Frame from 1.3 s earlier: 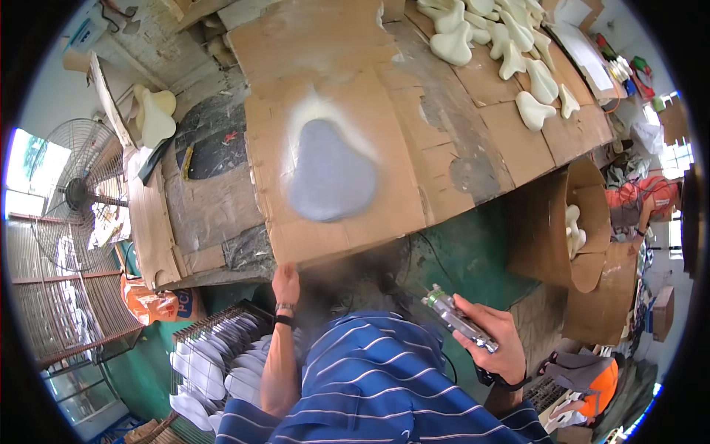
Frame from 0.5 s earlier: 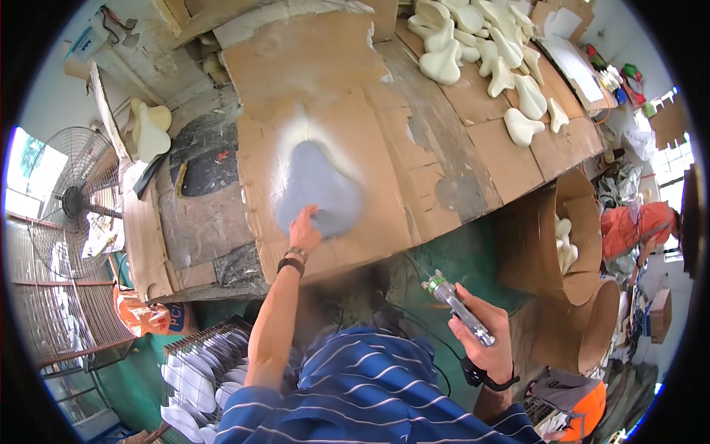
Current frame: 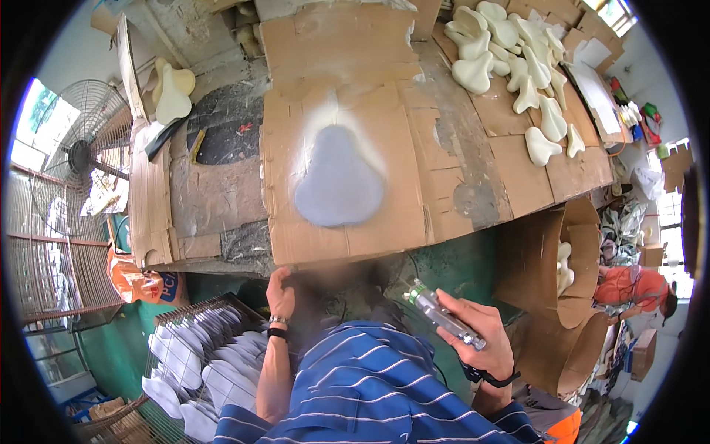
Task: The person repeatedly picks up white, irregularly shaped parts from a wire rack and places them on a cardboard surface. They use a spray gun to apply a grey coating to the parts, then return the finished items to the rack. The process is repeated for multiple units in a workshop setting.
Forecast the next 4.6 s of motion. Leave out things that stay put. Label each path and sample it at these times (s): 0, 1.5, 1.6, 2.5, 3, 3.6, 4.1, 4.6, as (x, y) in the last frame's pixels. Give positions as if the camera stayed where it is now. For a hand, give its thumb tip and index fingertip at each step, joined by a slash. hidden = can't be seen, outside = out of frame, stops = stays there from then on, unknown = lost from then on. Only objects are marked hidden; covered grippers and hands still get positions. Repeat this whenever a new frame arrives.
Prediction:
silver spray gun with green collar: (443, 316) (456, 297) (455, 299) (459, 318) (462, 326) (434, 336) (452, 329) (434, 318)
left hand: (287, 290)/(284, 270) (288, 314)/(287, 304) (288, 314)/(287, 303) (290, 312)/(290, 304) (293, 308)/(291, 302) (291, 298)/(291, 289) (305, 216)/(300, 210) (305, 188)/(303, 187)
right hand: (442, 330)/(440, 293) (447, 312)/(458, 275) (447, 315)/(457, 276) (451, 331)/(461, 294) (457, 338)/(466, 300) (433, 344)/(441, 311) (443, 336)/(455, 307) (431, 330)/(441, 299)

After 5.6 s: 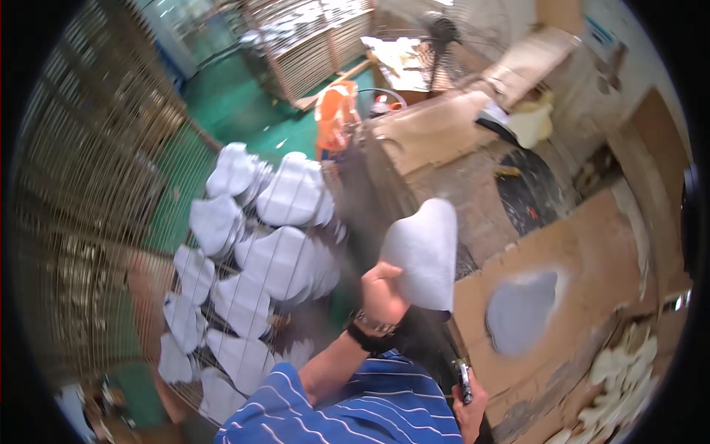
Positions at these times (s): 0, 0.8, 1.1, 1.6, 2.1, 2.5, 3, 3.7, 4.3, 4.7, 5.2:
silver spray gun with green collar: (464, 382) (411, 310) (416, 318) (429, 351) (506, 392) (504, 380) stops
grey saddle-shaped sheet: (424, 255) (167, 252) (185, 267) hidden hidden hidden hidden hidden hidden hidden hidden
grey saddle-shaped sheet: (519, 314) (519, 314) (519, 314) (519, 314) (519, 314) (519, 314) (533, 316) (535, 318) (524, 309) stops
left hand: (395, 268)/(407, 244) (162, 280)/(160, 272) (185, 292)/(184, 308) (301, 227)/(295, 216) (441, 282)/(446, 273) (474, 318)/(476, 312) (503, 329)/(516, 321) (497, 314)/(506, 317) (504, 323)/(522, 308) (510, 312)/(518, 305) (515, 319)/(525, 307)
right hand: (454, 391)/(467, 369) (411, 323)/(410, 301) (413, 330)/(413, 307) (424, 360)/(437, 343) (498, 392)/(506, 390) (500, 382)/(497, 386) (496, 382)/(501, 382) (501, 382)/(499, 383) stops

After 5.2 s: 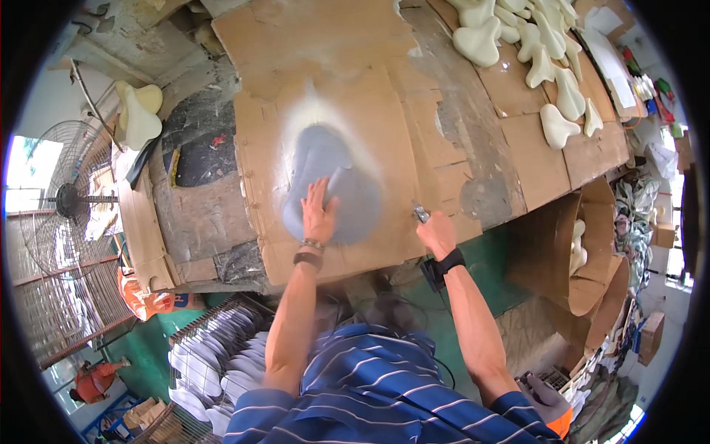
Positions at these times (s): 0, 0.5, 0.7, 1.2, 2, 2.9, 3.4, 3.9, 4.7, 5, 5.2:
silver spray gun with green collar: (422, 214) (420, 214) (420, 213) (419, 215) (419, 215) (416, 212) (413, 212) (416, 212) (416, 270) (423, 359) (412, 400)
left hand: (336, 201)/(326, 180) (334, 206)/(321, 176) (334, 209)/(318, 182) (325, 168)/(317, 153) (314, 159)/(297, 142) (356, 220)/(335, 194) (353, 187)/(335, 190) (336, 182)/(332, 183) (291, 308)/(286, 299) (274, 285)/(273, 281) (284, 253)/(284, 255)
right hand: (425, 226)/(427, 227) (424, 226)/(427, 226) (424, 225)/(426, 226) (423, 226)/(425, 228) (423, 226)/(426, 227) (422, 225)/(423, 225) (418, 224)/(420, 223) (420, 224)/(423, 224) (418, 278)/(419, 262) (418, 369)/(428, 345) (406, 406)/(414, 384)

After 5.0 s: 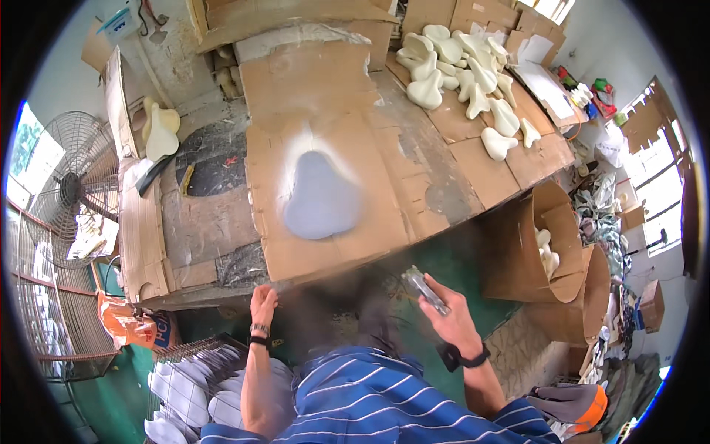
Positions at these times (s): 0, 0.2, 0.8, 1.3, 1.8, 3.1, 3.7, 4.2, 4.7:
silver spray gun with green collar: (426, 291) (429, 313) (430, 302) (433, 299) (419, 297) (434, 287) (434, 297) (438, 278) (446, 277)
left hand: (271, 289)/(270, 287) (280, 262)/(279, 267) (280, 263)/(277, 269) (279, 263)/(278, 270) (278, 262)/(276, 269) (278, 262)/(276, 271) (277, 262)/(276, 271) (277, 263)/(275, 271) (292, 262)/(281, 259)
right hand: (424, 303)/(426, 277) (426, 325)/(426, 293) (430, 320)/(423, 281) (435, 312)/(427, 274) (430, 315)/(410, 270) (444, 302)/(430, 257) (435, 310)/(429, 277) (435, 291)/(435, 256) (442, 293)/(442, 255)

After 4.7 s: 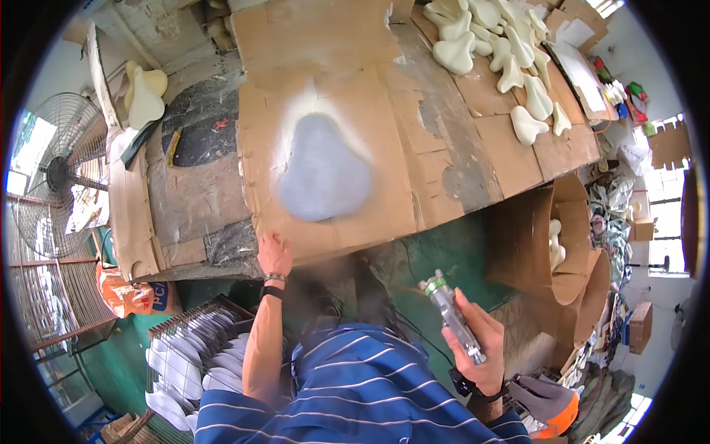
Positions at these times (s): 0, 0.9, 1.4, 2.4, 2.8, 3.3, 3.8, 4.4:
silver spray gun with green collar: (454, 317) (456, 315) (453, 317) (293, 334) (273, 350) (280, 348) (314, 369) (350, 351)
grey saddle-shaped sheet: (323, 172) (321, 171) (318, 118) outside outside outside hidden hidden
left hand: (286, 239)/(275, 234) (282, 203)/(283, 201) (285, 115)/(289, 111) outside outside outside (318, 383)/(311, 372) (399, 375)/(413, 368)
right hand: (445, 332)/(455, 292) (448, 328)/(460, 288) (443, 330)/(455, 292) (299, 345)/(278, 328) (280, 357)/(260, 345) (289, 356)/(269, 344) (322, 368)/(302, 355) (371, 359)/(371, 340)

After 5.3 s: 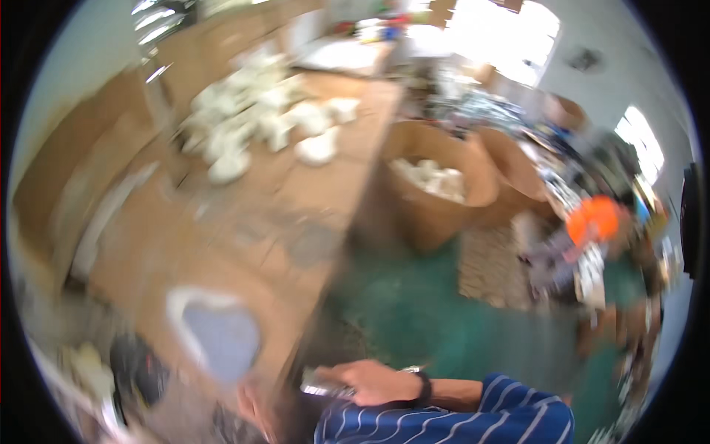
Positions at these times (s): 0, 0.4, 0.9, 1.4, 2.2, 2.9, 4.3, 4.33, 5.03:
silver spray gun with green collar: (326, 385) (350, 392) (336, 388) (351, 372) (297, 376) hidden (319, 374) (320, 372) (338, 377)
left hand: (255, 388)/(257, 381) (247, 388)/(258, 392) (247, 386)/(259, 391) (247, 386)/(259, 391) (244, 392)/(254, 388) (352, 397)/(346, 384) (268, 422)/(263, 420) (269, 422)/(265, 420) (293, 422)/(288, 420)
right hand: (346, 396)/(321, 372) (362, 400)/(331, 378) (346, 394)/(316, 374) (362, 383)/(332, 361) (331, 385)/(291, 350) (335, 391)/(324, 363) (332, 386)/(301, 365) (332, 384)/(302, 362) (352, 382)/(317, 363)

